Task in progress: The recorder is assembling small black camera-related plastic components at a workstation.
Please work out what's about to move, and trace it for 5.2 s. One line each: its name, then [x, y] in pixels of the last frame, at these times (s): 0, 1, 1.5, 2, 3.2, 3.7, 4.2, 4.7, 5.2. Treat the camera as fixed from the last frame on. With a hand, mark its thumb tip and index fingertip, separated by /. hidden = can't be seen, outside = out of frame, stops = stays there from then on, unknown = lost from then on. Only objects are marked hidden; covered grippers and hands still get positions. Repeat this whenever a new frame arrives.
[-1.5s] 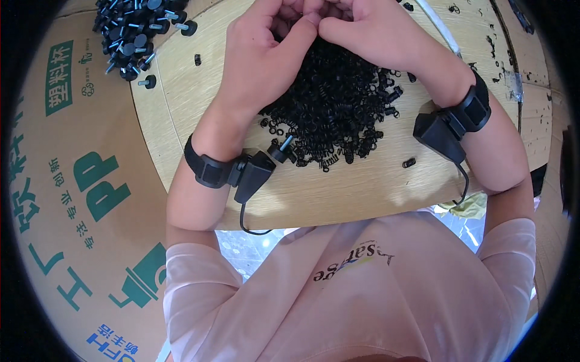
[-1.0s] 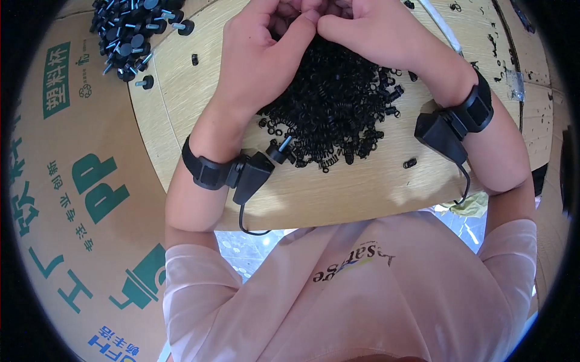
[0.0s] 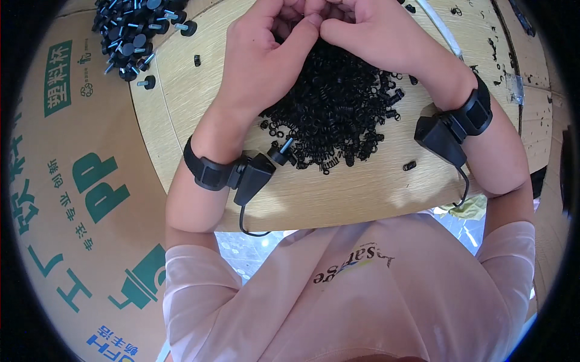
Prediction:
left hand: [305, 20]/[309, 8] [287, 1]/outside [298, 3]/outside [298, 9]/outside [310, 21]/[298, 17] stops

